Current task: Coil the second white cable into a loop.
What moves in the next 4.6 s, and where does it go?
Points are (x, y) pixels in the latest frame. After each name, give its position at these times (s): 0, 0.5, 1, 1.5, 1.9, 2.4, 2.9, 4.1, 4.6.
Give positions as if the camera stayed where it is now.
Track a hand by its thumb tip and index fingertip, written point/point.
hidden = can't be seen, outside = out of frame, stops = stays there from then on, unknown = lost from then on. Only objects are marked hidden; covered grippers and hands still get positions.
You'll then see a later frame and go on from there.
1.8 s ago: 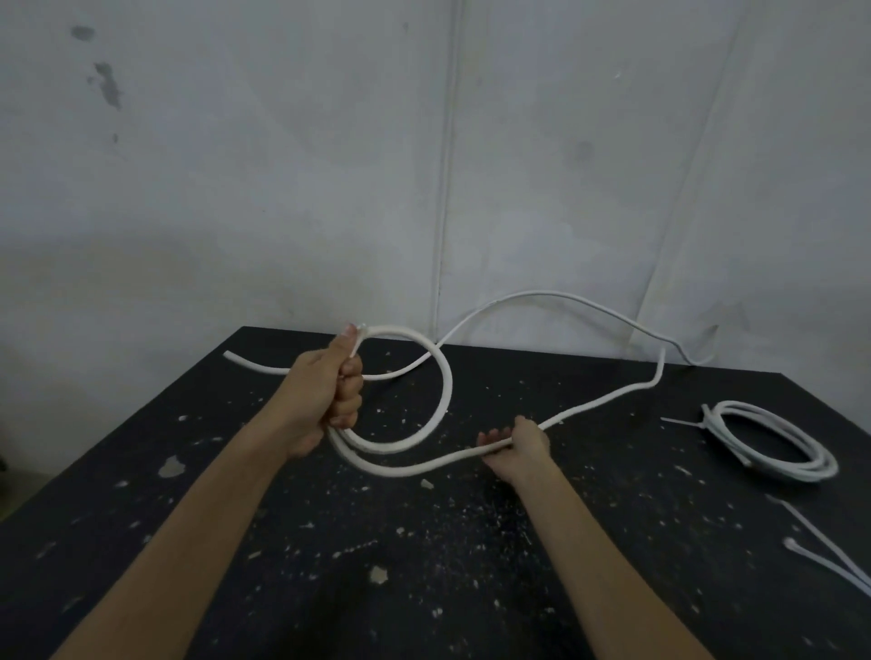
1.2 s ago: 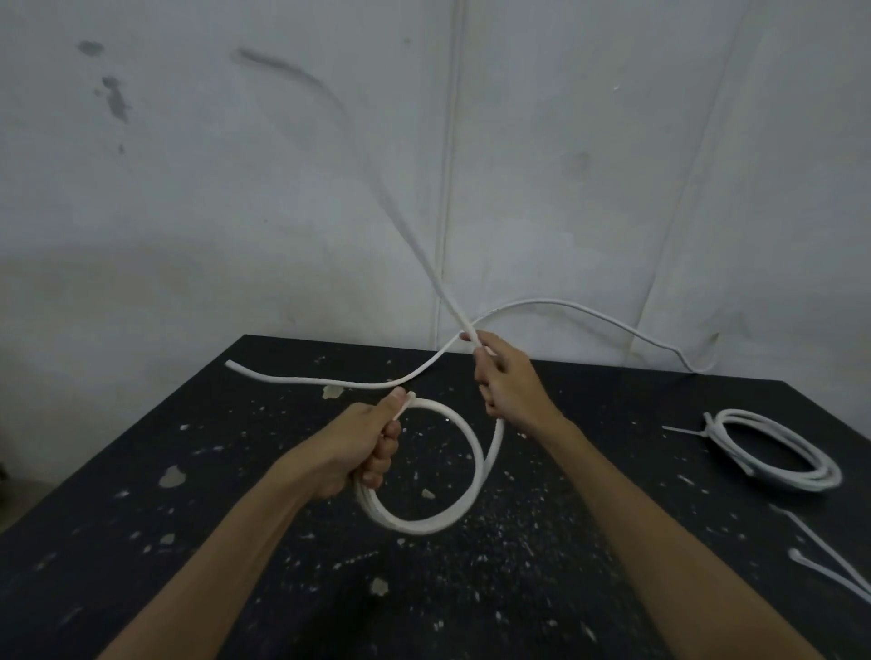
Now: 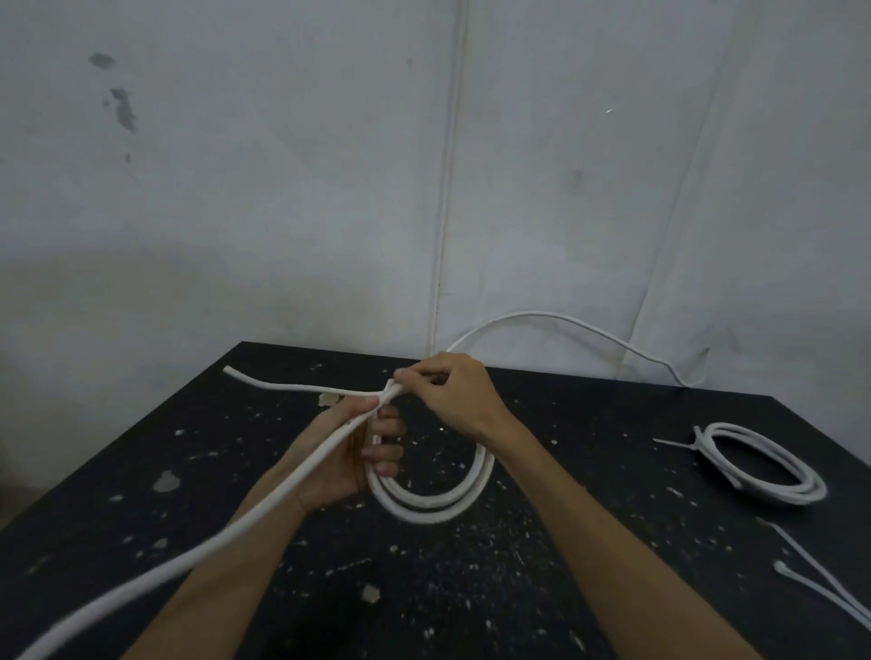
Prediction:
white cable: (427, 460) (395, 392) (362, 344) (377, 363) (376, 388) (389, 399) (355, 381) (444, 443) (449, 452)
left hand: (389, 402)/(389, 417) (371, 359)/(379, 368) (342, 333)/(339, 340) (310, 329)/(336, 361) (324, 349)/(327, 382) (330, 353)/(323, 408) (290, 351)/(305, 402) (400, 383)/(378, 434) (416, 390)/(399, 435)
right hand: (395, 366)/(393, 376) (395, 376)/(410, 372) (354, 426)/(344, 442) (379, 435)/(372, 453) (396, 470)/(385, 488) (429, 486)/(422, 498) (533, 407)/(589, 415) (497, 377)/(512, 349) (472, 408)/(495, 369)

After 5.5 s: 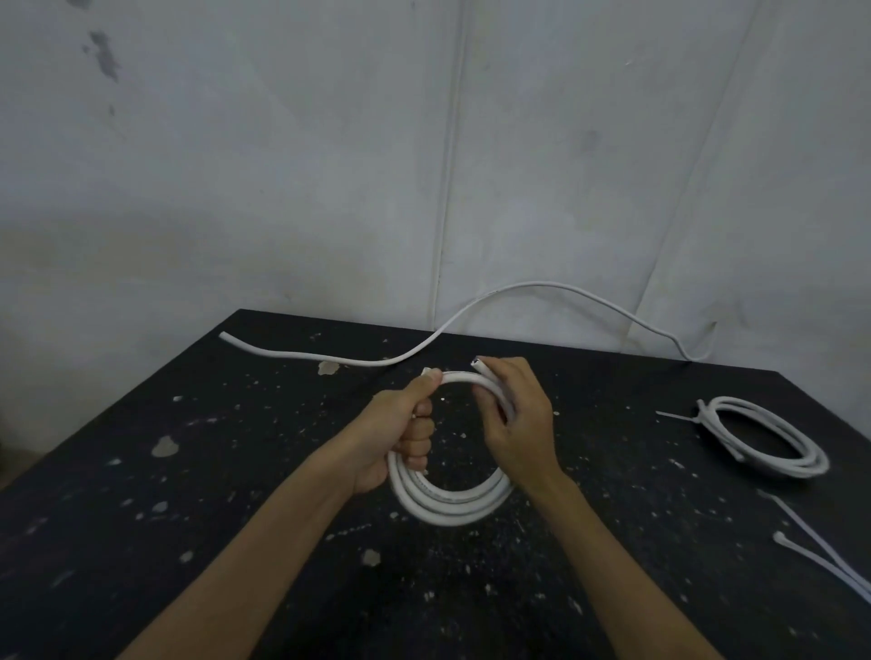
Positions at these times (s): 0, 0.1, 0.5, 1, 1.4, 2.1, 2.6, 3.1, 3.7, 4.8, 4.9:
white cable: (452, 448) (446, 447) (445, 422) (455, 444) (435, 419) (444, 439) (458, 438) (460, 420) (453, 448) (459, 459) (453, 474)
left hand: (440, 371)/(415, 410) (435, 370)/(411, 407) (419, 353)/(396, 395) (430, 377)/(418, 420) (388, 359)/(373, 404) (420, 374)/(405, 418) (429, 373)/(427, 414) (435, 381)/(436, 402) (412, 431)/(433, 441) (460, 418)/(465, 438) (467, 429)/(465, 446)
right hand: (477, 382)/(477, 355) (480, 377)/(478, 357) (543, 346)/(534, 331) (509, 353)/(502, 336) (505, 365)/(521, 325) (488, 385)/(479, 360) (489, 393)/(472, 363) (484, 367)/(471, 368) (473, 391)/(474, 385) (490, 422)/(488, 378) (485, 438)/(471, 371)

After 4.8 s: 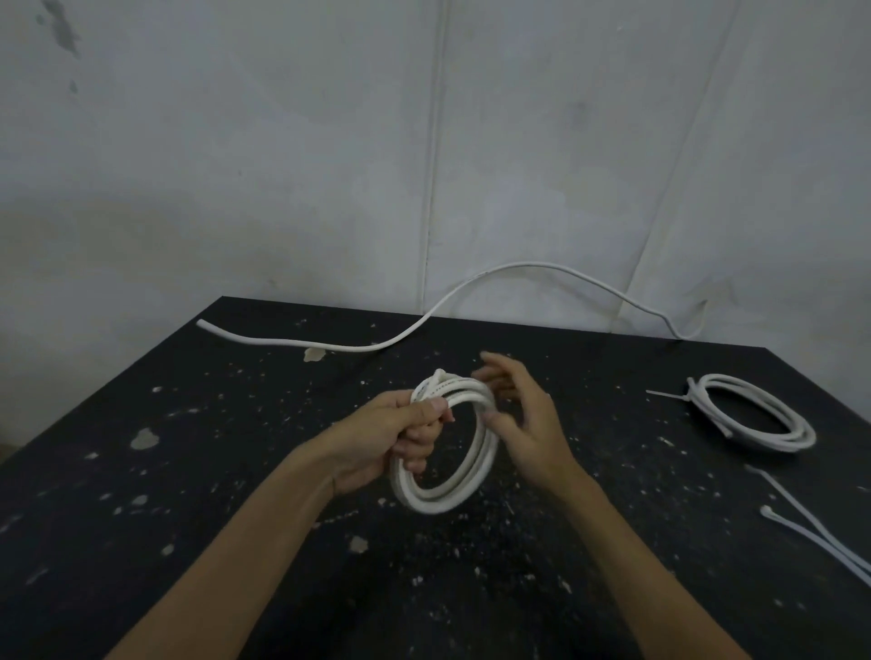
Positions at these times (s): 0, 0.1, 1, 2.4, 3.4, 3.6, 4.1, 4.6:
white cable: (445, 444) (439, 458) (444, 472) (501, 463) (520, 470) (521, 468) (549, 472) (588, 481)
left hand: (445, 402)/(451, 423) (452, 413)/(450, 431) (452, 439)/(451, 449) (512, 396)/(509, 402) (531, 410)/(549, 401) (532, 407)/(551, 403) (561, 418)/(578, 396) (613, 424)/(632, 416)
right hand: (476, 406)/(474, 360) (472, 421)/(456, 354) (453, 424)/(452, 402) (510, 419)/(509, 395) (544, 426)/(550, 388) (550, 425)/(556, 392) (573, 438)/(581, 398) (622, 442)/(625, 418)

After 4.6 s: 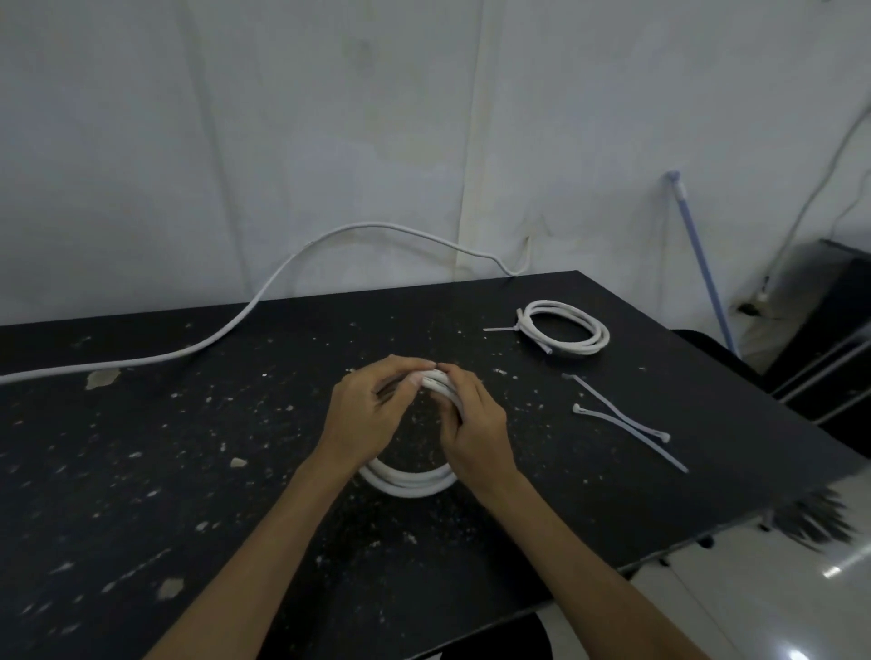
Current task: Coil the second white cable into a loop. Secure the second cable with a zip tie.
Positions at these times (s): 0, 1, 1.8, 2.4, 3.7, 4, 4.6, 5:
white cable: (411, 434) (442, 421) (435, 422) (430, 424) (412, 425) stops
white zip tie: (634, 431) (630, 430) (477, 461) (433, 416) (405, 403) (406, 387) stops
left hand: (419, 373)/(436, 360) (435, 370)/(448, 354) (423, 370)/(434, 355) (424, 376)/(431, 358) (401, 375)/(405, 356) (394, 378)/(401, 362) (382, 359)/(399, 362) (396, 354)/(402, 352)
right hand: (440, 387)/(442, 363) (598, 417)/(599, 397) (457, 450)/(454, 443) (426, 400)/(433, 404) (421, 413)/(412, 410) (430, 397)/(428, 397) (418, 409)/(411, 403) (417, 405)/(412, 392)

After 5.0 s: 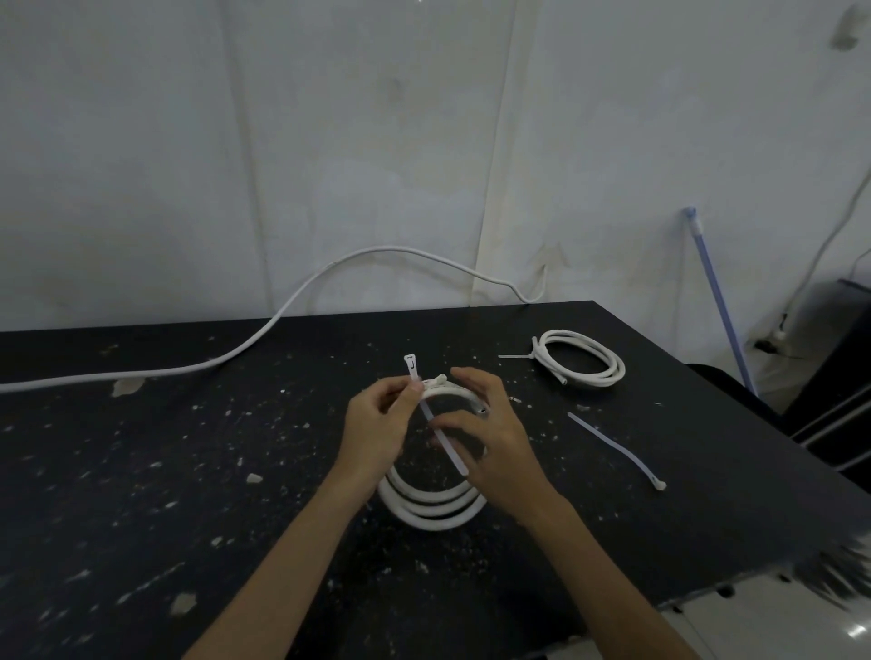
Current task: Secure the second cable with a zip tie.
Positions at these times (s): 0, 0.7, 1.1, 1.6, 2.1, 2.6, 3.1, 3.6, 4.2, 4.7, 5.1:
white cable: (434, 453) (437, 456) (431, 438) (416, 447) (417, 454) (414, 441) (417, 442) (418, 443) (424, 444) (433, 443) (435, 443)
white zip tie: (431, 418) (423, 423) (412, 426) (375, 423) (399, 430) (373, 423) (401, 415) (408, 415) (424, 385) (428, 381) (430, 376)
left hand: (417, 379)/(423, 378) (423, 379)/(425, 377) (394, 376)/(418, 382) (382, 376)/(401, 393) (396, 390)/(416, 382) (381, 389)/(405, 374) (394, 389)/(405, 373) (401, 383)/(410, 365) (408, 384)/(416, 372) (419, 385)/(414, 355) (424, 382)/(421, 359)
right hand: (435, 431)/(431, 418) (471, 395)/(465, 370) (487, 386)/(465, 392) (478, 408)/(453, 414) (435, 385)/(422, 390) (465, 390)/(447, 406) (452, 386)/(439, 381) (415, 430)/(402, 423) (431, 376)/(442, 346) (440, 383)/(435, 386) (438, 378)/(432, 382)

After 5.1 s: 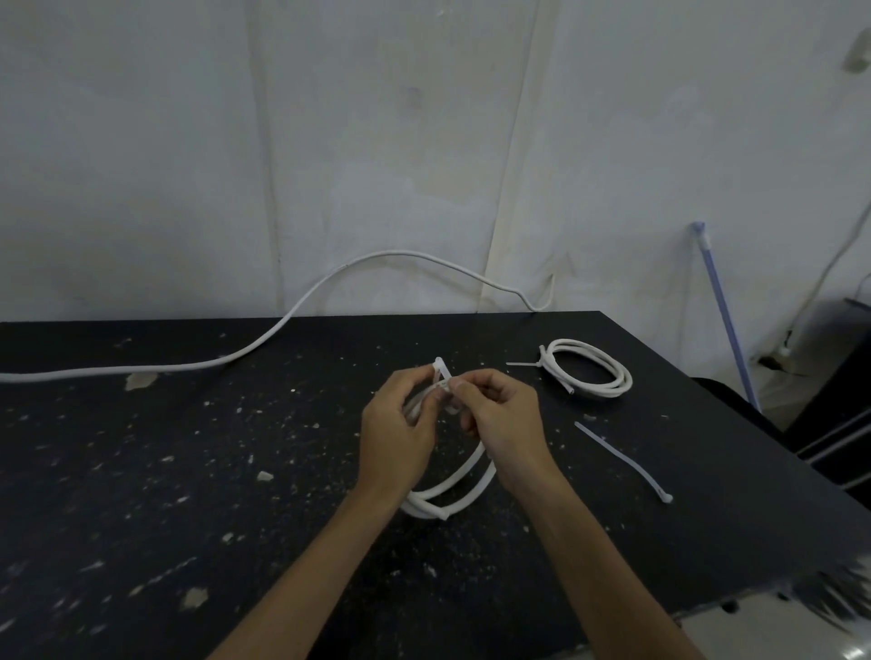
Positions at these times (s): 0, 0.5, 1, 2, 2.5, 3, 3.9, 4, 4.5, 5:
white cable: (448, 448) (449, 450) (450, 449) (446, 448) (440, 453) (439, 450) (463, 446) (472, 445) (567, 362) (591, 362)
white zip tie: (445, 381) (449, 380) (449, 379) (439, 374) (434, 372) (436, 372) (464, 370) (470, 369) (573, 316) (596, 323)
left hand: (438, 387)/(436, 364) (439, 389)/(445, 368) (443, 384)/(451, 362) (437, 376)/(447, 376) (432, 383)/(434, 385) (435, 379)/(439, 382) (425, 427)/(419, 392) (430, 432)/(429, 396) (547, 350)/(541, 321) (574, 344)/(567, 330)
right hand: (453, 383)/(447, 387) (457, 383)/(449, 388) (456, 395)/(451, 380) (433, 371)/(430, 365) (431, 346)/(429, 346) (442, 343)/(436, 348) (491, 420)/(496, 397) (504, 418)/(508, 394) (601, 345)/(605, 335) (618, 355)/(618, 346)

